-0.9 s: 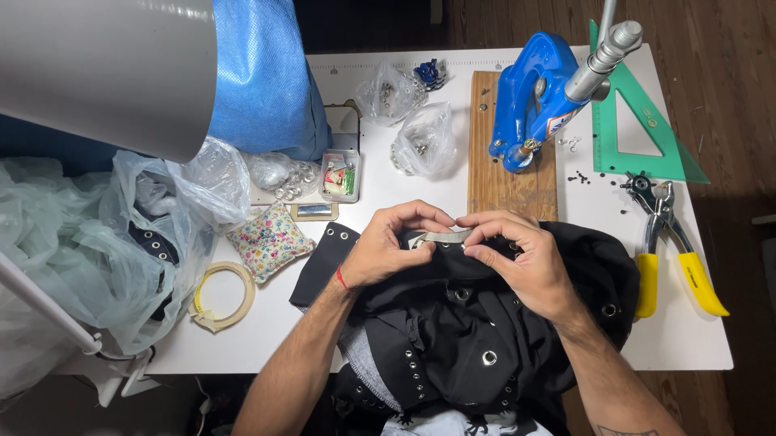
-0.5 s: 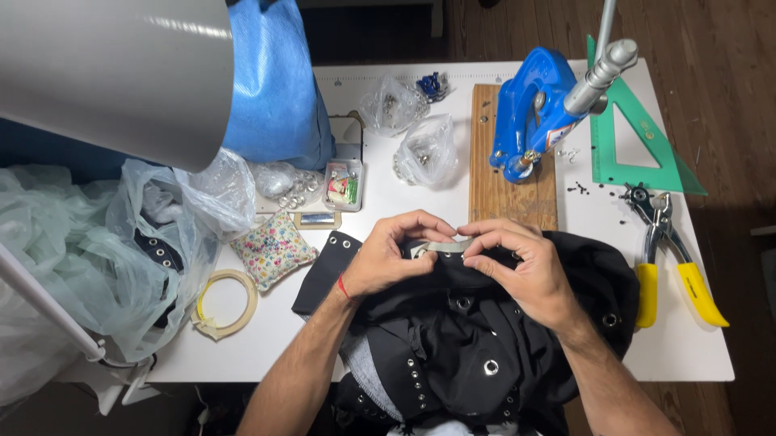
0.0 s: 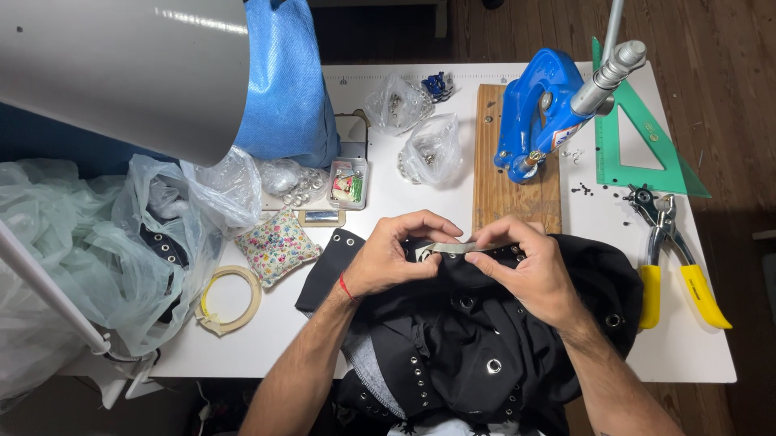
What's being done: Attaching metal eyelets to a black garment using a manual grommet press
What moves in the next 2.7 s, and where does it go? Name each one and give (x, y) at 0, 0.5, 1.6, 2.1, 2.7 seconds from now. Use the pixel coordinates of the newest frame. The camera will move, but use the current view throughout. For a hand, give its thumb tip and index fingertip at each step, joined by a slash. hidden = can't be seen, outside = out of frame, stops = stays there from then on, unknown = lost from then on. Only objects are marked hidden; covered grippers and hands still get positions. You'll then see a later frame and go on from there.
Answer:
strip of masking tape: (450, 248) (473, 247) (455, 245) (490, 237) (499, 238)
left hand: (444, 260)/(459, 231) (468, 264)/(465, 241) (428, 279)/(450, 214) (433, 269)/(449, 227) (481, 259)/(472, 250)
right hand: (471, 257)/(478, 246) (473, 254)/(481, 231) (451, 275)/(463, 233) (494, 225)/(490, 223) (511, 232)/(504, 228)

